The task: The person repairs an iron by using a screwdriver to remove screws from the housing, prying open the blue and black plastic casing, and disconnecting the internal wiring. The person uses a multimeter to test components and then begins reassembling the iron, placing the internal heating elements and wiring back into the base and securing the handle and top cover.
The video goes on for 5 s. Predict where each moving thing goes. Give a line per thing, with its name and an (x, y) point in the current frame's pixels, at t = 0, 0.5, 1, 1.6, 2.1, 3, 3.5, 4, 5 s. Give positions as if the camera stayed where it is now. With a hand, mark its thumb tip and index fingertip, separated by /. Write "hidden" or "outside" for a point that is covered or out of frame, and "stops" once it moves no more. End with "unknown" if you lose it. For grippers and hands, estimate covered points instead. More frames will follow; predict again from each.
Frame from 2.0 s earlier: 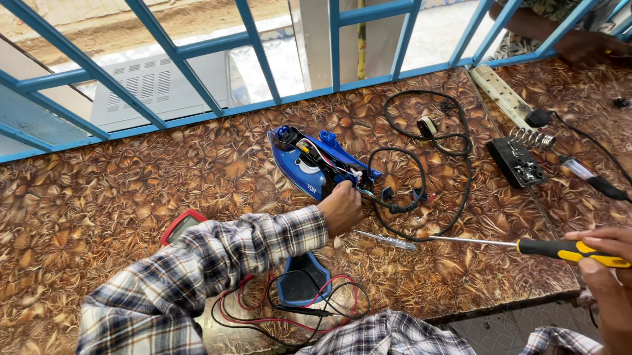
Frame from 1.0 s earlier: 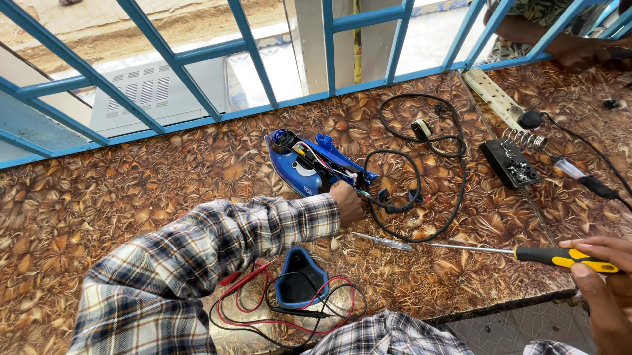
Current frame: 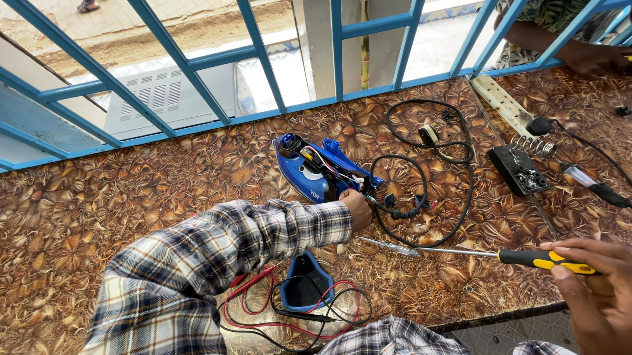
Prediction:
yellow and black screwdriver: (517, 256) (495, 247) (420, 229) (396, 220) (395, 215) (474, 231) (522, 244) (504, 236) (395, 187)
left hand: (360, 220)/(346, 218) (358, 229)/(341, 235) (357, 240)/(348, 219) (358, 240)/(337, 215) (355, 239)/(353, 222) (340, 216)/(339, 212) (405, 247)/(395, 246) (420, 244)/(420, 233) (335, 164)/(329, 178)
right hand: (561, 266)/(563, 252) (537, 255)/(549, 250) (456, 241)/(458, 236) (426, 237)/(420, 227) (422, 229)/(416, 218) (519, 237)/(523, 236) (588, 265)/(590, 264) (563, 247)/(572, 247) (420, 178)/(416, 164)

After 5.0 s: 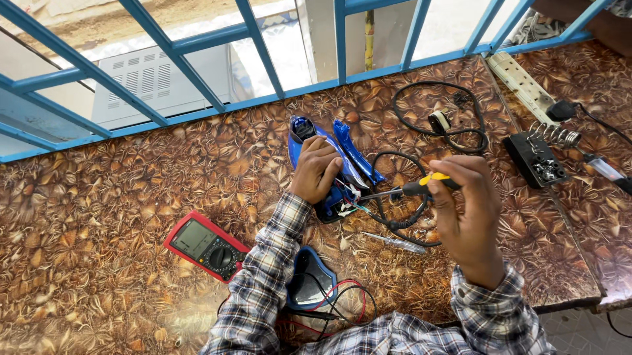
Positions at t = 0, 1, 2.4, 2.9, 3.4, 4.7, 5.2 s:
yellow and black screwdriver: (411, 189) (393, 162) hidden hidden hidden hidden (415, 158)
right hand: (439, 180)/(436, 163) (377, 162)/(397, 159) (364, 152)/(364, 139) unknown

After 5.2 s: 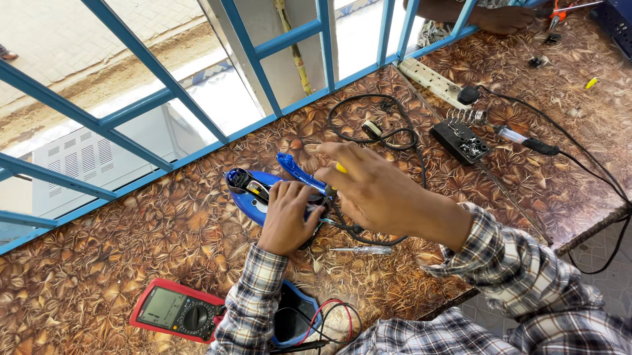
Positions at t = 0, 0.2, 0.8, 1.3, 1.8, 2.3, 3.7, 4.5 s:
yellow and black screwdriver: (336, 174) (336, 194) (351, 189) (378, 193) (423, 204) (459, 216) stops
left hand: (320, 208)/(316, 195) (321, 212)/(314, 199) (314, 211)/(319, 214) (321, 215)/(318, 213) (329, 214)/(324, 212) (341, 222)/(324, 206) (314, 225)/(310, 218) (325, 220)/(316, 212)
right hand: (336, 194)/(320, 180) (344, 190)/(332, 182) (353, 192)/(342, 178) (397, 189)/(386, 186) (451, 203)/(445, 198) (492, 218)/(489, 212) (500, 222)/(508, 219) (505, 221)/(518, 221)

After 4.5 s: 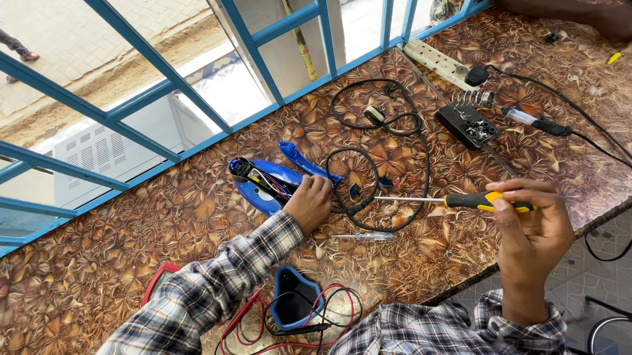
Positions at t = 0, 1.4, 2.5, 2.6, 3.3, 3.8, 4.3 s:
yellow and black screwdriver: (455, 200) (388, 201) (378, 197) (379, 198) (451, 207) (480, 195) (458, 198)
left hand: (325, 206)/(316, 198) (345, 226)/(342, 220) (329, 213)/(334, 205) (329, 212)/(333, 204) (329, 202)/(324, 197) (387, 230)/(390, 218) (399, 226)/(404, 208)
right hand: (499, 200)/(511, 200) (429, 206)/(427, 202) (404, 200)/(396, 196) (408, 200)/(401, 196) (499, 201)/(503, 200) (523, 197)/(534, 200) (476, 213)/(485, 213)

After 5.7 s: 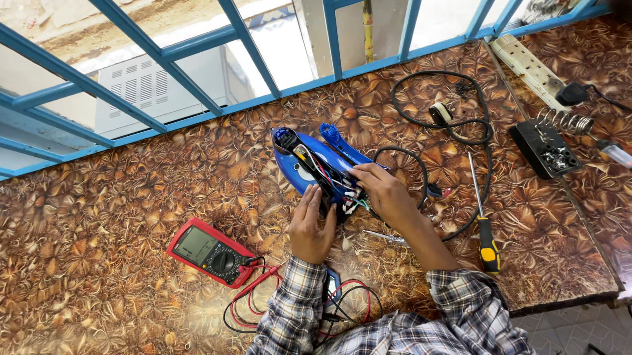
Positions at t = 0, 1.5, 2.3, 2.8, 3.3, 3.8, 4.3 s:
left hand: (336, 207)/(322, 191) (335, 224)/(325, 225) (332, 221)/(310, 194) (326, 219)/(307, 200) (327, 218)/(308, 200) (315, 220)/(307, 201) (318, 221)/(311, 202)
right hand: (361, 183)/(351, 174) (364, 191)/(358, 179) (358, 204)/(353, 173) (354, 200)/(349, 175) (358, 187)/(351, 176) stops

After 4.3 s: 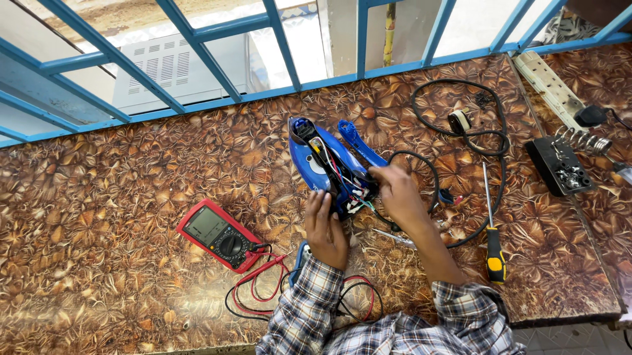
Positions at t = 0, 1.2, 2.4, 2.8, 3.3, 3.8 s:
blue and black electric iron: (327, 169) (311, 196) (324, 191) (344, 204) (360, 240) (356, 241)
small clear tester screwdriver: (400, 240) (400, 240) (400, 239) (415, 247) hidden hidden
left hand: (334, 214)/(329, 195) (328, 221)/(341, 215) (377, 188)/(350, 156) (349, 212)/(331, 217) (348, 246)/(340, 237) (337, 243)/(333, 237)
right hand: (379, 184)/(368, 172) (317, 190)/(325, 169) (415, 250)/(411, 241) (418, 256)/(427, 237) (398, 298)/(407, 277) (392, 298)/(399, 278)

